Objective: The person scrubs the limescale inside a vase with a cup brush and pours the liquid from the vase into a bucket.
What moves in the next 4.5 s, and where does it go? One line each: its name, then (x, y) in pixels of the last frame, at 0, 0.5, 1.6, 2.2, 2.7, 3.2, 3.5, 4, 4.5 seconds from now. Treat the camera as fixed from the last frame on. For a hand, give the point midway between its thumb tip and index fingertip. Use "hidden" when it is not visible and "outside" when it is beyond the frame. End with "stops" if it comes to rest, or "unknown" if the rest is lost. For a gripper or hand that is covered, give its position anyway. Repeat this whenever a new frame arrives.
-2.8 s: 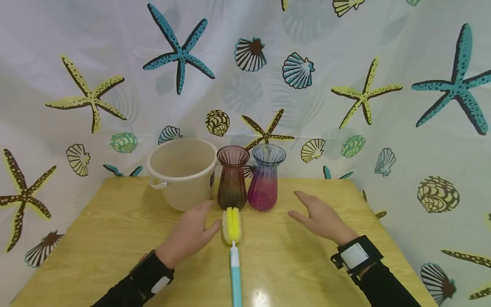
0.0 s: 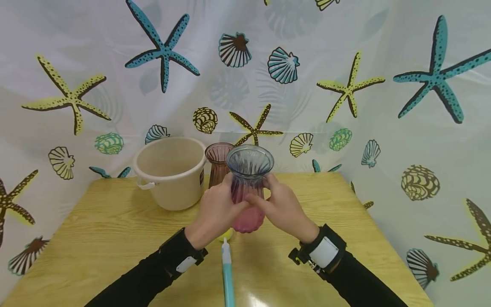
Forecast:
blue and pink glass vase: (248, 189) (211, 213) (198, 234) (202, 233) (206, 233) stops
yellow sponge cup brush with teal handle: (226, 252) (226, 252) (226, 252) (226, 252) (228, 252) (235, 252) (238, 250) (241, 224) (253, 170)
left hand: (248, 187) (213, 208) (200, 228) (205, 223) (211, 226) (212, 226) stops
right hand: (251, 183) (215, 204) (202, 222) (223, 228) (233, 272) (243, 273) (241, 268) (253, 227) (282, 160)

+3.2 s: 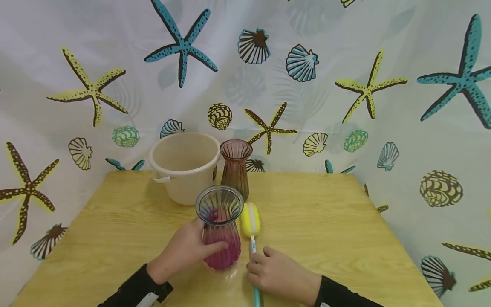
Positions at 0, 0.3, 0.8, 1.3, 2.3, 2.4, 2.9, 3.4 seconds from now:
yellow sponge cup brush with teal handle: (253, 250) (259, 248) (274, 223) (293, 170) (239, 160) (238, 160) (226, 163) (222, 208)
left hand: (226, 222) (226, 223) (227, 223) (229, 223) (232, 220) stops
right hand: (255, 271) (255, 265) (270, 226) (305, 160) (252, 142) (248, 143) (233, 153) (222, 193)

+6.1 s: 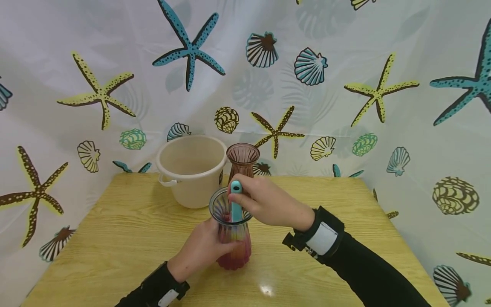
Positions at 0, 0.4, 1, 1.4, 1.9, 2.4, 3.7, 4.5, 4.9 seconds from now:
yellow sponge cup brush with teal handle: (236, 219) (234, 220) (229, 220) (236, 218) (229, 222) (229, 220) (226, 220) (233, 223) (228, 223)

